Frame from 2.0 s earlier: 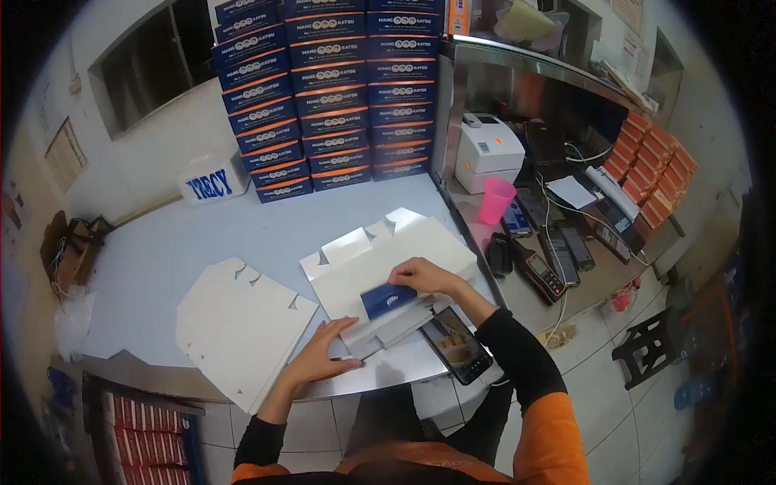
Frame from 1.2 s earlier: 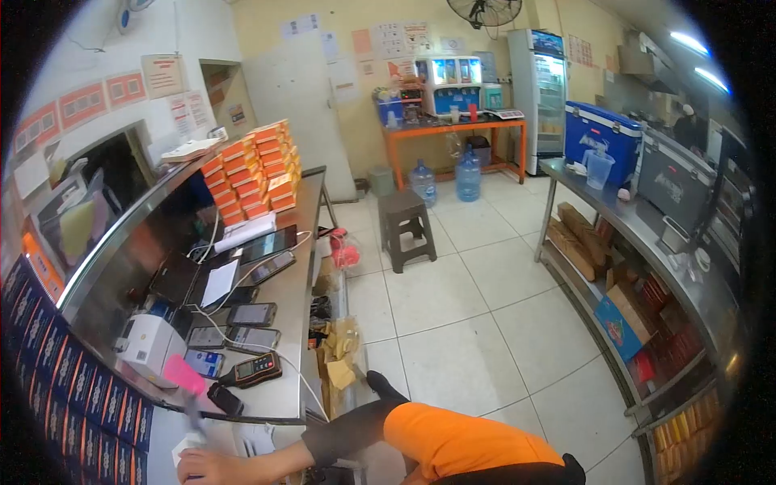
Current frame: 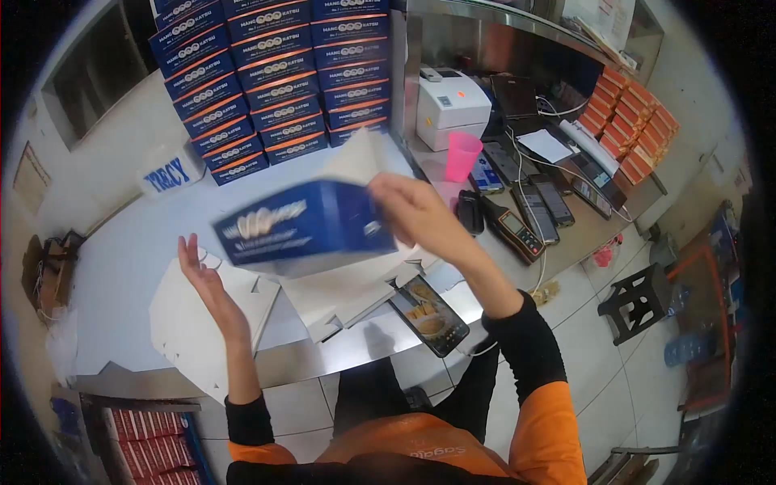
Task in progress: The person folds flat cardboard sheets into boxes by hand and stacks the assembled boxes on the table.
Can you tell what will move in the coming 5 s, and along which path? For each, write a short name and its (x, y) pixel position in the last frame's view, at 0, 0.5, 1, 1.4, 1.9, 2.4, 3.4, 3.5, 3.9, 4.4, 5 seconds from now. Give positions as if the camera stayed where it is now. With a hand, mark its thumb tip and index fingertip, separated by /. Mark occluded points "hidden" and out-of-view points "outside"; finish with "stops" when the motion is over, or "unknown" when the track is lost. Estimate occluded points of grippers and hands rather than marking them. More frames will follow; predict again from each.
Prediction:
orange and navy cardboard box: (309, 221) (295, 268) (307, 298) (296, 292) (314, 257) (319, 245) (330, 254) (335, 261) (336, 255) (334, 258) (233, 203)
left hand: (215, 261)/(203, 236) (278, 285)/(275, 286) (311, 304)/(316, 314) (309, 293)/(309, 295) (282, 287)/(272, 275) (287, 287)/(282, 278) (301, 287)/(274, 249) (305, 296)/(282, 257) (307, 294)/(295, 264) (304, 293)/(285, 260) (190, 256)/(210, 241)
right hand: (371, 195)/(363, 209) (360, 222)/(349, 193) (355, 288)/(356, 267) (338, 294)/(337, 282) (351, 281)/(359, 278) (323, 318)/(316, 300) (368, 254)/(367, 210) (372, 263)/(369, 220) (375, 262)/(373, 233) (381, 261)/(379, 234) (269, 209)/(222, 204)

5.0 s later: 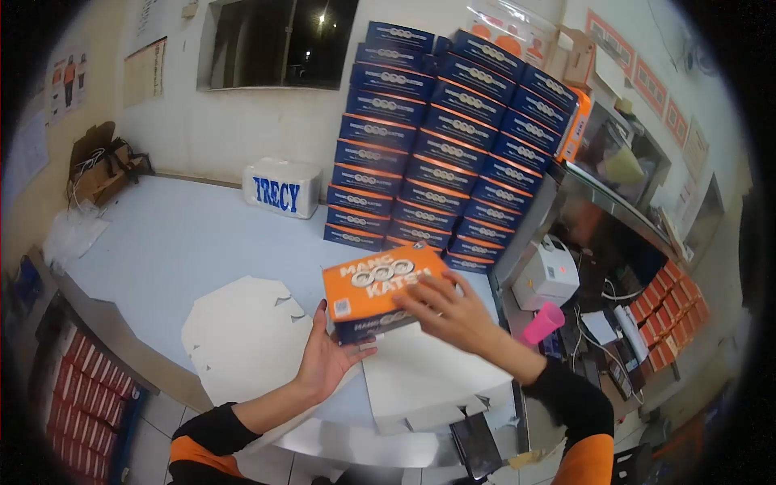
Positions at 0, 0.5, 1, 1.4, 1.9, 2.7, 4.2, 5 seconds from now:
orange and navy cardboard box: (386, 289) (388, 32) (395, 54) (395, 54) (395, 54) hidden hidden hidden
orange and navy cardboard box: (430, 370) (430, 370) (430, 370) (427, 366) (440, 349) outside outside outside
left hand: (330, 316)/(337, 305) (362, 411)/(383, 378) (361, 413)/(385, 384) (362, 421)/(385, 387) (380, 391)/(389, 356) unknown
right hand: (426, 318)/(401, 295) (399, 61)/(393, 35) (387, 107)/(378, 87) (433, 428)/(418, 405) (464, 353)/(462, 348) unknown

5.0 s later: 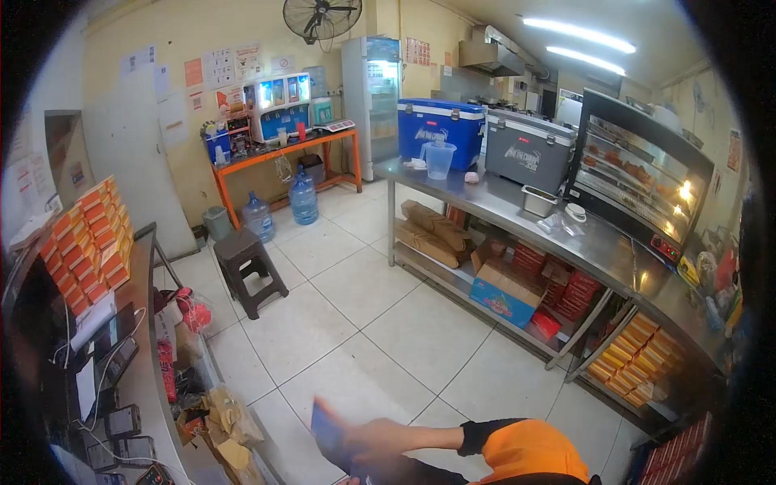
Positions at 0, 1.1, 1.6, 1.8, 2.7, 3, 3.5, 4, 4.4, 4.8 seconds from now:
orange and navy cardboard box: (337, 439) (326, 454) outside outside outside outside outside outside outside outside
left hand: (357, 477)/outside (313, 465)/(317, 462) outside outside outside outside outside outside outside outside
right hand: (362, 465)/(351, 451) (344, 468)/(338, 462) outside outside (336, 443)/(328, 449) (331, 470)/(318, 462) outside outside outside outside

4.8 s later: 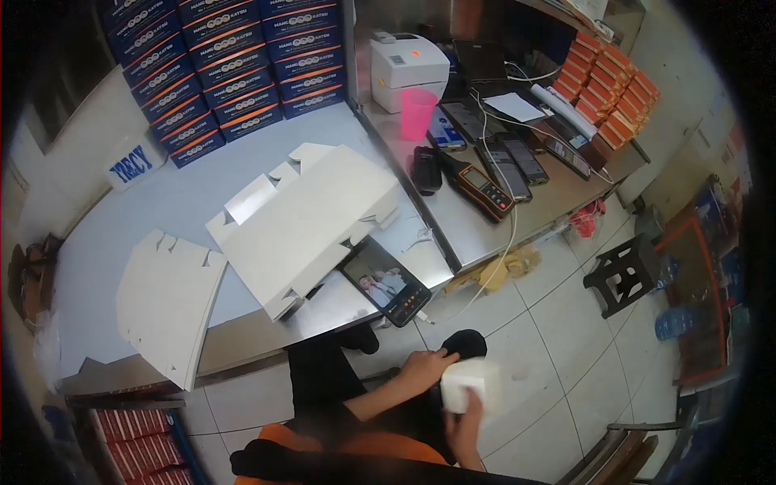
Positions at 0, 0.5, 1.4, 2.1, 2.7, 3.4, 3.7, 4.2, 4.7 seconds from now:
orange and navy cardboard box: (470, 388) (469, 388) (466, 395) (475, 393) (472, 391) (501, 378) (260, 267) hidden hidden
left hand: (444, 367)/(451, 354) (434, 385)/(433, 362) (430, 384)/(438, 362) (445, 410)/(451, 365) (443, 400)/(458, 377) (464, 385)/(438, 326) (224, 293)/(249, 271) (274, 310)/(281, 280) unknown
right hand: (449, 413)/(465, 396) (497, 394)/(506, 383) (503, 403)/(509, 393) (492, 416)/(509, 393) (489, 419)/(502, 404) (531, 398)/(555, 365) (363, 306)/(319, 290) unknown

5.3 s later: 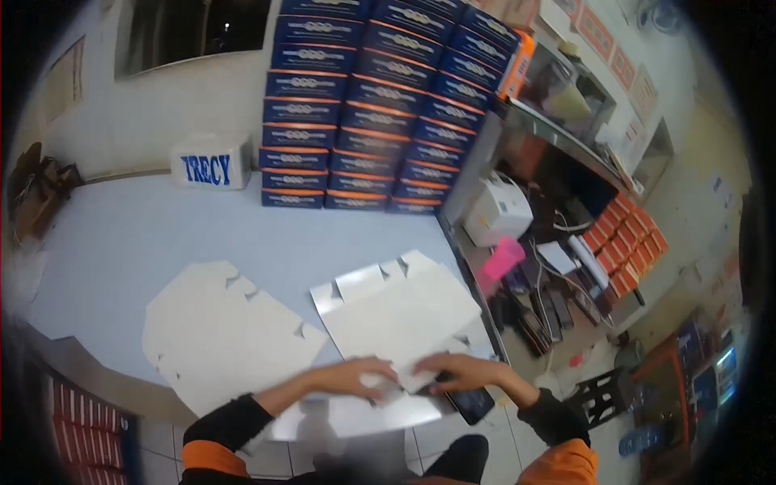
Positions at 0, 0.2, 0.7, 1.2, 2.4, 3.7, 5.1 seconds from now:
orange and navy cardboard box: (398, 318) (397, 321) (395, 306) (405, 304) (408, 343) (379, 321) (326, 360)
left hand: (380, 401)/(395, 381) (382, 396)/(392, 381) (378, 347)/(377, 346) (429, 368)/(435, 370) (418, 391)/(419, 390) (405, 370)/(371, 329) (404, 382)/(393, 388)
right hand: (432, 390)/(417, 372) (438, 385)/(425, 367) (450, 330)/(445, 324) (453, 350)/(442, 341) (447, 374)/(430, 369) (475, 342)/(464, 341) (438, 380)/(433, 369)

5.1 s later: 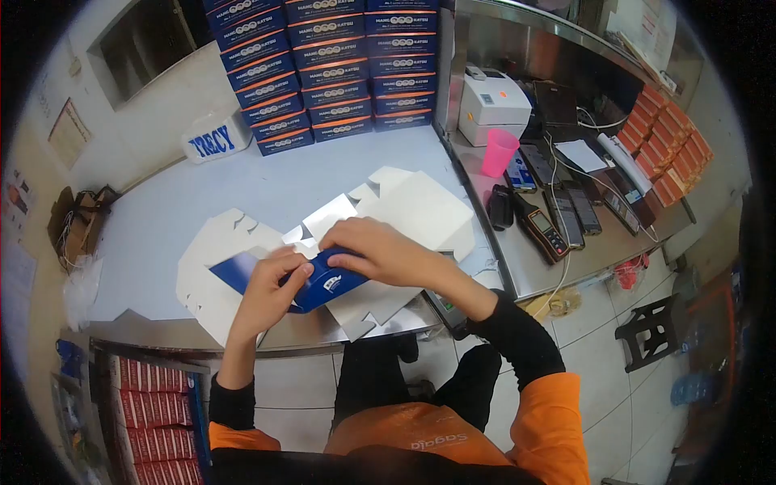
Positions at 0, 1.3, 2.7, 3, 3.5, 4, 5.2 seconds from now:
orange and navy cardboard box: (297, 269) (340, 263) (361, 218) (356, 217) (383, 156) (403, 123) (406, 119)
orange and navy cardboard box: (406, 224) (406, 224) (406, 224) (406, 224) (406, 224) (406, 224) (338, 256)
left hand: (312, 271)/(311, 279) (287, 282)/(283, 276) (326, 246)/(323, 224) (330, 258)/(324, 219) (374, 257)/(343, 213) (382, 294)/(388, 270) (312, 269)/(321, 283)
right hand: (333, 266)/(335, 256) (392, 220)/(392, 189) (392, 225)/(390, 203) (396, 231)/(392, 215) (405, 187)/(390, 167) (426, 147)/(421, 124) (366, 243)/(372, 212)

